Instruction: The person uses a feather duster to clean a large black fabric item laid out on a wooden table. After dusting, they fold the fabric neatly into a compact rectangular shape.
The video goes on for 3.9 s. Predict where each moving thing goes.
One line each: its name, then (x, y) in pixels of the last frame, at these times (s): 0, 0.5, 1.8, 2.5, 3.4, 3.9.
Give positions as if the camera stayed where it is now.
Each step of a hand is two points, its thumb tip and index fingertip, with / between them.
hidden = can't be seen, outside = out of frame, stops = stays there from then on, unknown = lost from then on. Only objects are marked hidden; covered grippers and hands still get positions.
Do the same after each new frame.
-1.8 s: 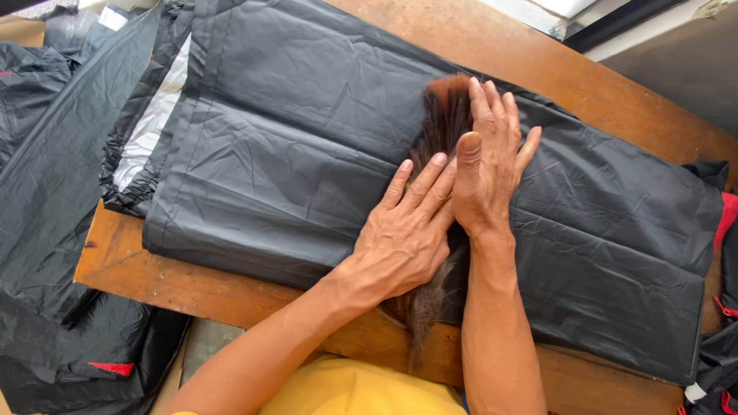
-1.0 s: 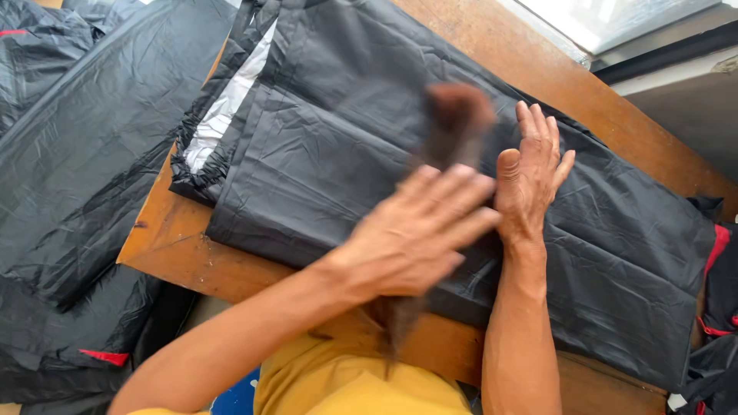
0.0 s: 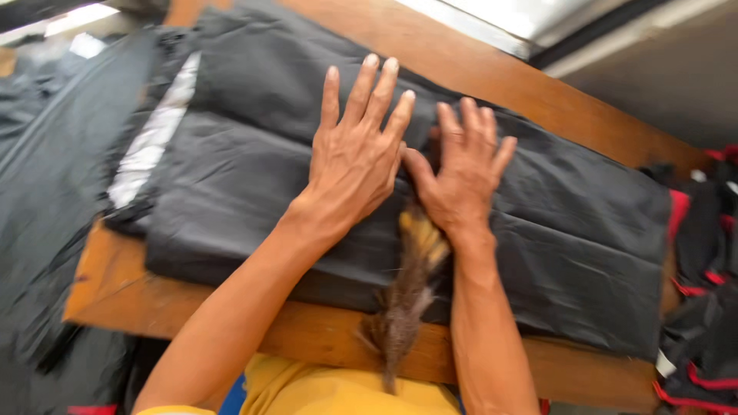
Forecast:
brown and yellow feather duster: (421, 244) (445, 247) (548, 132) (551, 148) (688, 152) (533, 285)
large black folded fabric: (398, 202) (429, 202) (445, 217) (419, 238) (513, 201) (457, 189)
left hand: (398, 142)/(411, 91) (455, 139)/(462, 88) (456, 135)/(463, 92) (406, 130)/(401, 111) (434, 110)/(431, 98) (406, 229)/(390, 265)
right hand: (406, 152)/(442, 107) (399, 331)/(456, 270) (570, 182)/(590, 139) (547, 223)/(578, 189) (700, 206)/outside (603, 291)/(587, 282)

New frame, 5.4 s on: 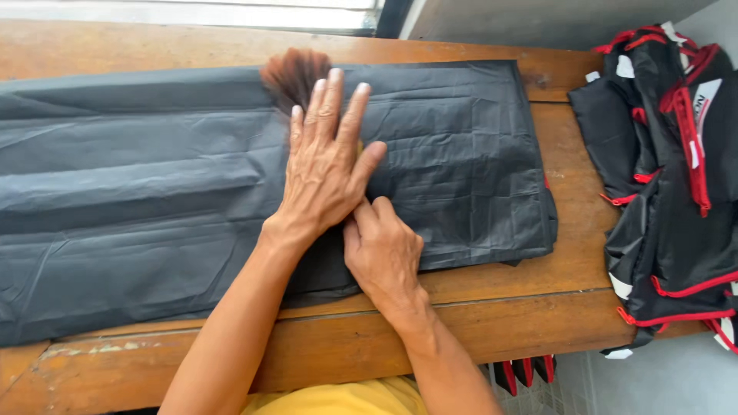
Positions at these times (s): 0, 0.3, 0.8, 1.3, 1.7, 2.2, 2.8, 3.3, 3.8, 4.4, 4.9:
brown and yellow feather duster: (340, 161) (425, 150) (432, 152) (466, 134) (395, 152) (430, 138) (437, 126) (280, 137) (289, 131) (282, 166) (343, 164)
large black folded fabric: (259, 190) (283, 185) (297, 185) (283, 188) (262, 192) (229, 194) (207, 191) (205, 191) (208, 196) (234, 187) (307, 185)
left hand: (381, 148)/(364, 89) (383, 149)/(364, 90) (403, 169)/(391, 117) (402, 172)/(389, 119) (387, 178)/(377, 143) (246, 133)/(232, 92) (237, 129)/(221, 89) (237, 133)/(222, 89) (238, 137)/(218, 90) (304, 167)/(271, 108) (342, 158)/(332, 104)
right hand: (353, 218)/(359, 216) (442, 205)/(439, 170) (450, 205)/(448, 168) (480, 187)/(478, 154) (417, 209)/(409, 178) (428, 192)/(433, 164) (435, 177)/(439, 150) (306, 193)/(297, 154) (292, 192)/(300, 151) (307, 125)/(323, 84) (324, 99)/(355, 73)

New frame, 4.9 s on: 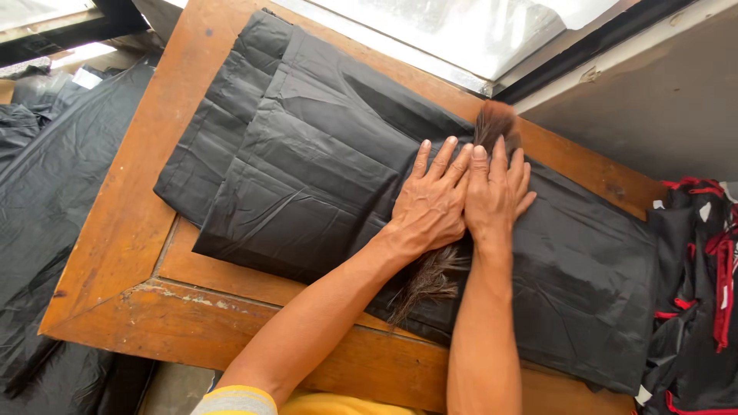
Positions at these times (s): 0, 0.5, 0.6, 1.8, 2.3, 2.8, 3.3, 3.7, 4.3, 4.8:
brown and yellow feather duster: (464, 207) (460, 198) (455, 195) (409, 185) (419, 188) (416, 186) (405, 183) (400, 182) (401, 183) (402, 192)
large black folded fabric: (421, 213) (417, 210) (417, 209) (380, 192) (383, 192) (365, 189) (361, 191) (352, 186) (366, 186) (367, 188)
left hand: (467, 203)/(479, 157) (465, 180)/(464, 133) (468, 162)/(450, 112) (334, 80)/(309, 31) (331, 80)/(317, 36) (280, 85)/(261, 30) (401, 233)/(390, 171) (233, 102)/(214, 53) (367, 131)/(351, 78) (295, 71)/(266, 28)
right hand: (476, 152)/(499, 138) (490, 152)/(492, 136) (462, 154)/(488, 137) (411, 145)/(445, 121) (427, 149)/(458, 123) (417, 147)/(444, 115) (405, 147)/(428, 113) (403, 147)/(429, 114) (403, 144)/(430, 113) (373, 191)/(415, 153)

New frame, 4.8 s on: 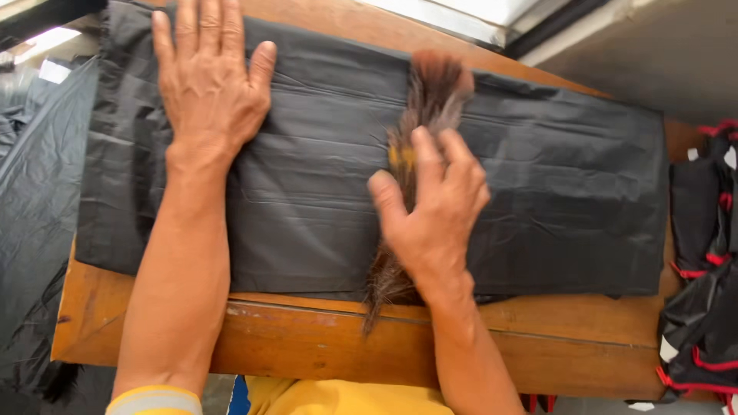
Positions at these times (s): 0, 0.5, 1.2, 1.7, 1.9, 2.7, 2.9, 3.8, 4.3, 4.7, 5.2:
brown and yellow feather duster: (409, 179) (429, 188) (506, 179) (574, 194) (621, 216) (567, 210) (563, 218) (566, 236) (640, 252) (622, 247) (685, 256)
large black folded fabric: (369, 173) (387, 184) (398, 187) (418, 185) (420, 186) (404, 186) (401, 186) (413, 189) (433, 194) (395, 188) (413, 194)
left hand: (272, 46)/outside (408, 136)/(393, 82) (469, 180)/(480, 125) (491, 184)/(476, 129) (488, 185)/(479, 129) (484, 185)/(478, 131) (483, 187)/(477, 133) (456, 284)/(467, 269) (490, 287)/(469, 260) (344, 279)/(307, 237) (422, 329)/(453, 276)
right hand: (377, 181)/(421, 133) (417, 283)/(413, 232) (497, 254)/(495, 230) (566, 274)/(563, 256) (609, 282)/(613, 254) (561, 284)/(570, 262) (563, 283)/(564, 259) (550, 309)/(574, 285) (594, 306)/(595, 290) (577, 303)/(576, 300) (633, 300)/(651, 301)

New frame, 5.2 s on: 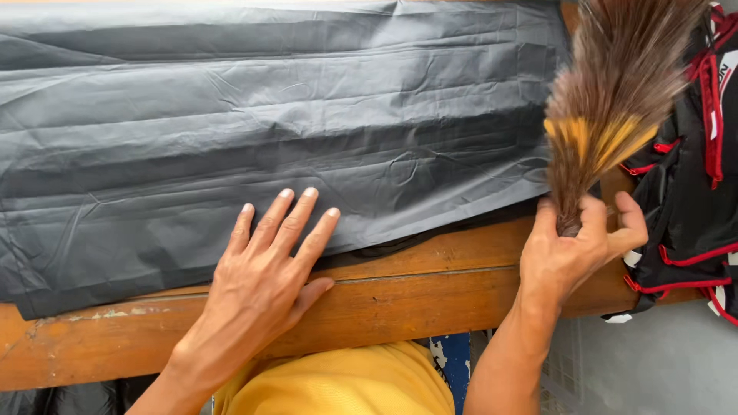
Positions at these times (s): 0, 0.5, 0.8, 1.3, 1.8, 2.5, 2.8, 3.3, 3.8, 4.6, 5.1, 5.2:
brown and yellow feather duster: (594, 138) (623, 111) (716, 97) (671, 122) (634, 176) (665, 256) (539, 201) hidden hidden hidden hidden hidden
large black folded fabric: (283, 138) (286, 136) (298, 141) (293, 142) (287, 141) (299, 144) (276, 134) (254, 143) (234, 146) (232, 149) (225, 155) (223, 157)
left hand: (326, 278)/(334, 214) (338, 269)/(332, 209) (345, 277)/(340, 205) (342, 266)/(340, 215) (348, 272)/(339, 215) (298, 213)/(315, 214) (292, 205)/(304, 219) (306, 195)/(310, 214) (280, 217)/(305, 245) (200, 199)/(216, 195) (109, 195)/(130, 183) (101, 203)/(124, 182)
right hand: (554, 200)/(569, 196) (595, 186)/(616, 186) (639, 175)/(671, 151) (591, 192)/(620, 157) (530, 222)/(562, 216) (604, 223)/(604, 242) (457, 267)/(492, 292) (408, 259)/(408, 249) (277, 266)/(267, 264) (237, 219)/(232, 209) (205, 261)/(202, 239) (207, 260)/(203, 236)

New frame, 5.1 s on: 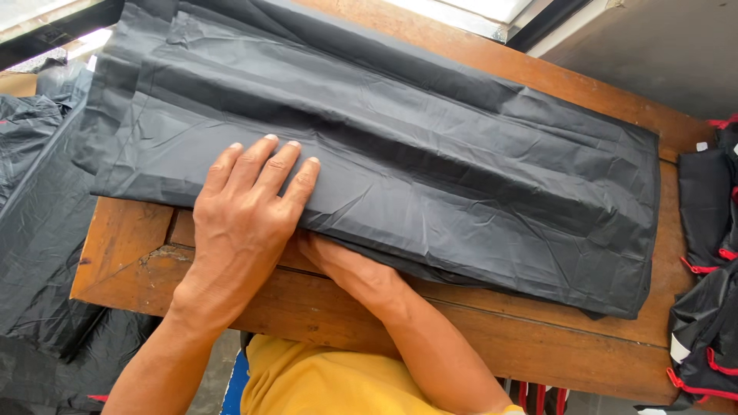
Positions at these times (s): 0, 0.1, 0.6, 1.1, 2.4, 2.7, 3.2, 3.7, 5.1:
brown and yellow feather duster: hidden hidden (345, 306) (539, 158) (559, 177) (563, 171) (613, 177) (565, 243) (545, 240)
large black folded fabric: (375, 161) (372, 162) (369, 154) (376, 159) (387, 165) (392, 166) (392, 166) (441, 180) (442, 179)
left hand: (292, 170)/(310, 165) (283, 174)/(305, 163) (260, 199)/(297, 168) (426, 140)/(426, 89) (518, 181)/(515, 125) (528, 185)/(521, 127) (527, 187)/(519, 130) (526, 262)/(534, 222) (541, 270)/(547, 218)
right hand: (322, 243)/(320, 224) (323, 243)/(321, 223) (406, 356)/(385, 312) (531, 227)/(554, 195) (559, 234)/(565, 204) (574, 232)/(574, 203) (612, 237)/(615, 208) (570, 305)/(576, 282) (553, 297)/(556, 272)

